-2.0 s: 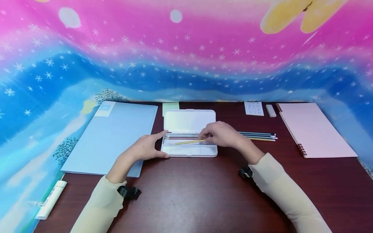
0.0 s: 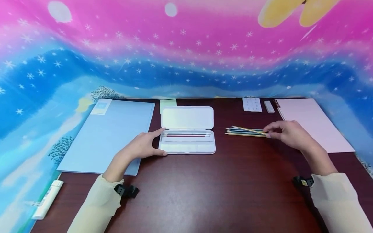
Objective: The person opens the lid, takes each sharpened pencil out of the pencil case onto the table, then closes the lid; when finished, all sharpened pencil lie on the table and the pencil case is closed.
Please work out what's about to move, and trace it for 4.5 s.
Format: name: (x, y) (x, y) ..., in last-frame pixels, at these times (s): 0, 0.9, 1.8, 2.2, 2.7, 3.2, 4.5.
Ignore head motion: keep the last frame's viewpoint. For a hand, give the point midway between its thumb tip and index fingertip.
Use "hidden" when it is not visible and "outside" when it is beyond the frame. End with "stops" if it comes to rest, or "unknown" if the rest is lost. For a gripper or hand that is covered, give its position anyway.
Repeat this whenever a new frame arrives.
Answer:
yellow pencil: (252, 131) (247, 137) (244, 136) (249, 136) stops
gray-green pencil: (186, 133) (186, 133) (186, 133) (186, 133) (186, 133) (186, 134) (246, 135)
right hand: (262, 134) (256, 137) (252, 136) (235, 130) (206, 135) (202, 142) (263, 135)

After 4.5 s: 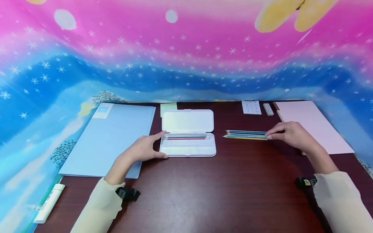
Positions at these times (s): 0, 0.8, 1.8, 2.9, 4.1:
gray-green pencil: (246, 137) (248, 140) (250, 139) (257, 139) (257, 139)
right hand: (263, 136) (262, 140) (265, 139) (206, 136) (207, 136)

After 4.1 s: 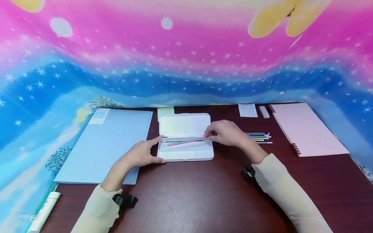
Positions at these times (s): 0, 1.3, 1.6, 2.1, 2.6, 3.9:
red striped pencil: (188, 142) (245, 143) (248, 145) (246, 144) stops
gray-green pencil: (184, 139) (184, 139) (184, 139) (184, 139) (184, 139) (192, 138)
right hand: (204, 139) (261, 141) (265, 144) (262, 143) (225, 131) (205, 136)

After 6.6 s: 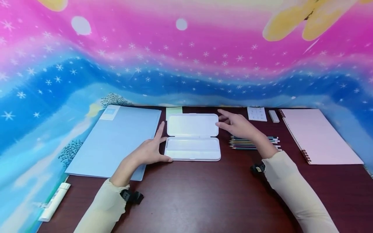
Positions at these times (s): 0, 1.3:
white plastic pencil case: (193, 137) (193, 149)
left hand: (166, 140) (173, 145)
right hand: (214, 116) (205, 152)

